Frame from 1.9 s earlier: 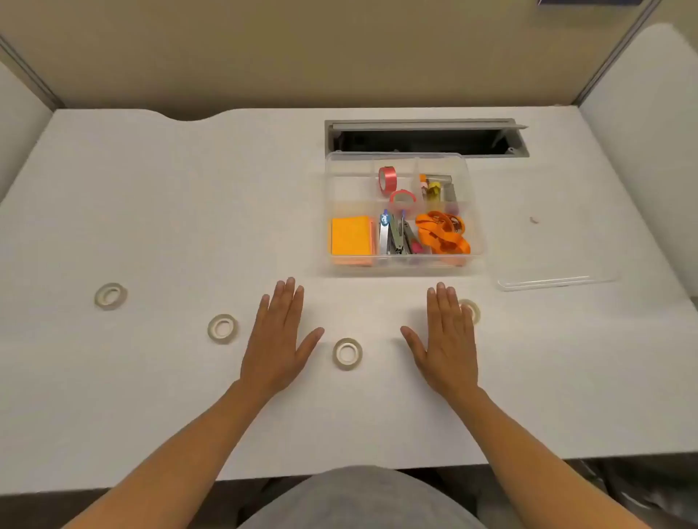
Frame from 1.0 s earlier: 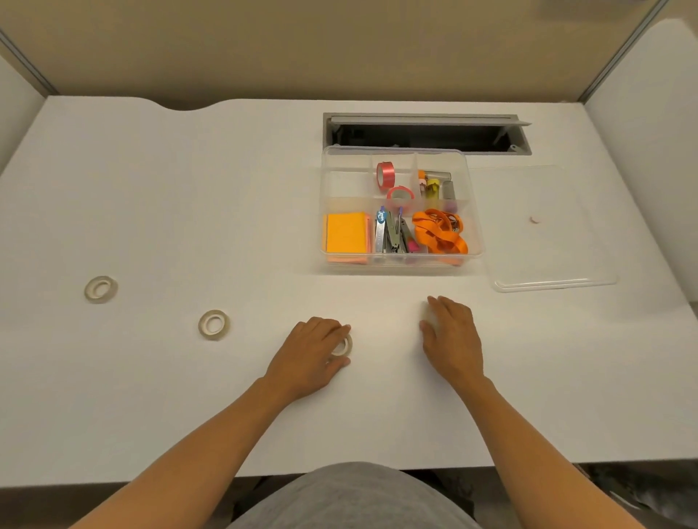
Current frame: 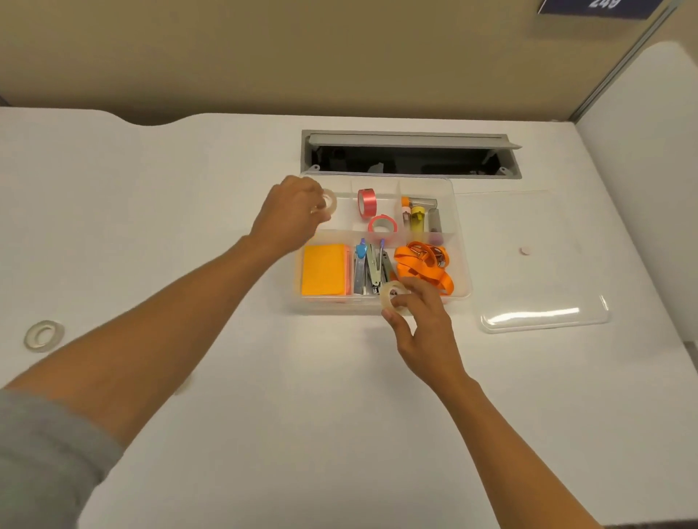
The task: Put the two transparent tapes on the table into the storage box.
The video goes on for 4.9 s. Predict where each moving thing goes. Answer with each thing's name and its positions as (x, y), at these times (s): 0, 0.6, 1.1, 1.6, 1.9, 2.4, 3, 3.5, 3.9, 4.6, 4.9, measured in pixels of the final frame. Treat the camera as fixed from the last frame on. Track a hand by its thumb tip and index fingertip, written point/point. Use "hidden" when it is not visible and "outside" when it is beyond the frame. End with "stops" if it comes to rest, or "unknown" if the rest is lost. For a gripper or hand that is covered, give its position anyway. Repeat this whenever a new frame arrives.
transparent tape roll: (325, 203) (330, 220) (326, 222) (326, 222) hidden hidden hidden hidden hidden hidden hidden
transparent tape roll: (394, 296) (398, 285) (365, 229) (335, 207) (325, 217) (327, 217) (325, 218) stops
left hand: (327, 209)/(322, 200) (328, 222)/(321, 211) (270, 217)/(271, 214) (280, 273)/(274, 254) stops
right hand: (387, 311)/(391, 300) (390, 303)/(394, 289) (366, 245)/(365, 238) (340, 221)/(321, 190) (335, 226)/(312, 208) (333, 223)/(312, 209) (331, 227)/(312, 212) (327, 225)/(307, 224) stops

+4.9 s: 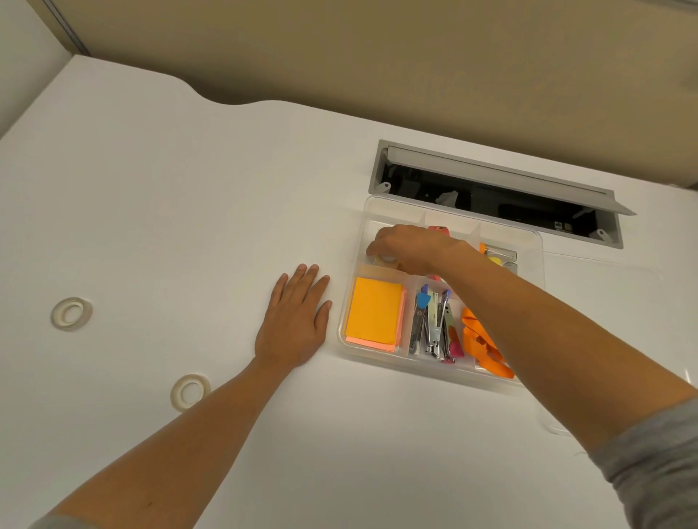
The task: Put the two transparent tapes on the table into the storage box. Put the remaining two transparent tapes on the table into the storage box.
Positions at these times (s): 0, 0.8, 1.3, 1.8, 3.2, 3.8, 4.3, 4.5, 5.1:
transparent tape roll: (71, 314) (71, 314) (71, 314) (71, 314) (296, 268) (395, 219) (401, 230) stops
transparent tape roll: (191, 393) (191, 393) (191, 393) (191, 393) (382, 316) (436, 295) (432, 307) (431, 302) (413, 260)
left hand: (325, 301)/(322, 277) (324, 301)/(322, 278) (277, 325)/(283, 309) (111, 338)/(100, 309) (308, 277)/(309, 269) (387, 229)/(386, 215) (386, 238)/(386, 224) (384, 241)/(385, 228) (334, 215)/(341, 208)
right hand: (393, 260)/(369, 249) (412, 256)/(377, 225) (317, 314)/(314, 283) (168, 387)/(180, 336) (368, 326)/(374, 327) (436, 306)/(438, 302) (434, 312)/(434, 306) (433, 310)/(434, 304) (418, 281)/(416, 270)

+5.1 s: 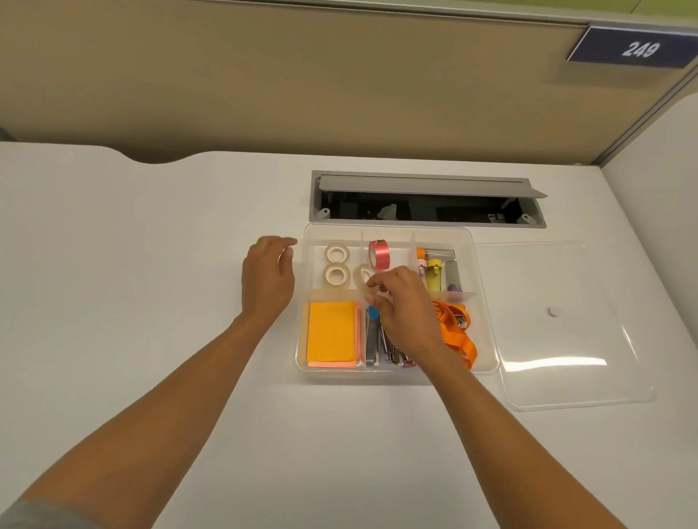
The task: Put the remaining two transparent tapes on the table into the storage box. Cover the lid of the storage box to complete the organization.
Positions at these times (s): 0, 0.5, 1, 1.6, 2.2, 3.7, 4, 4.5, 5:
transparent tape roll: (365, 277) (355, 239) (346, 249) stops
clear plastic box lid: (560, 320) (560, 320) (560, 320) (560, 320) (560, 320) (597, 313) (594, 202) (394, 295) (396, 296)
left hand: (285, 248)/(292, 240) (301, 296)/(300, 278) (300, 295)/(300, 278) (301, 296)/(300, 279) (295, 298)/(299, 280) (317, 350)/(320, 334) (296, 317)/(294, 306) (239, 278)/(294, 297) (304, 330)/(300, 308)
right hand: (373, 297)/(369, 286) (365, 252)/(361, 239) (356, 255)/(351, 246) (353, 254)/(350, 247) (499, 296)/(498, 293) (594, 381)/(613, 387) (630, 341)/(638, 351) (563, 324)/(560, 311) (555, 322)/(554, 293)

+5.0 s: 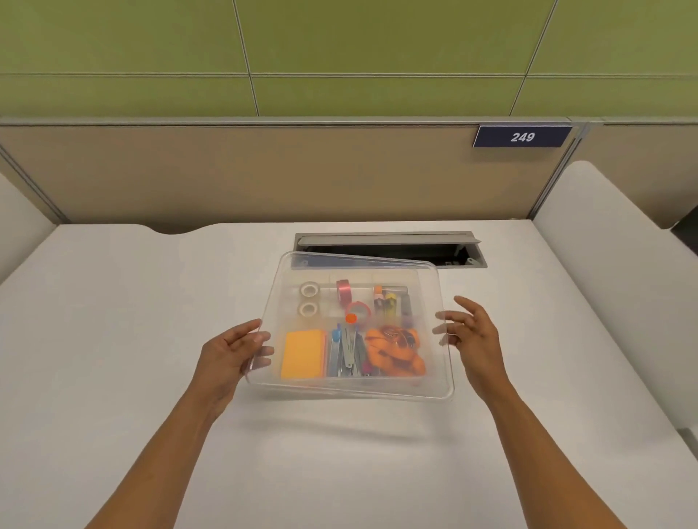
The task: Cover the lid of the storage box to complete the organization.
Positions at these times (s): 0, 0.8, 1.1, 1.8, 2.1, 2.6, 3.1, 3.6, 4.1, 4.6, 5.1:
left hand: (262, 338)/(261, 324) (277, 339)/(280, 328) (281, 336)/(272, 330) (287, 335)/(277, 325) (281, 335)/(272, 324) (277, 327)/(276, 318) (270, 333)/(270, 324) (274, 336)/(271, 328) (276, 337)/(272, 332) (291, 282)/(283, 265) (295, 280)/(284, 269)
right hand: (458, 321)/(453, 299) (434, 320)/(432, 304) (435, 320)/(432, 304) (432, 318)/(440, 306) (439, 324)/(438, 307) (433, 313)/(432, 300) (426, 315)/(426, 305) stops

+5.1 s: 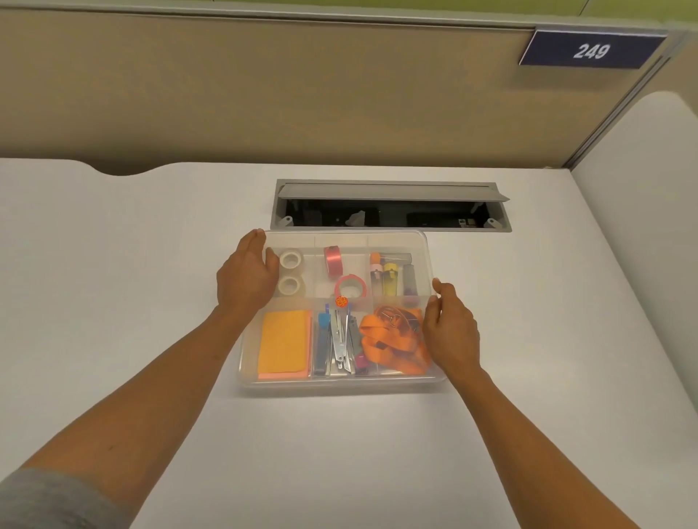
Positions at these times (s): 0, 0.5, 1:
right hand: (435, 296)/(435, 282) (408, 258)/(427, 236) (430, 263)/(445, 254)

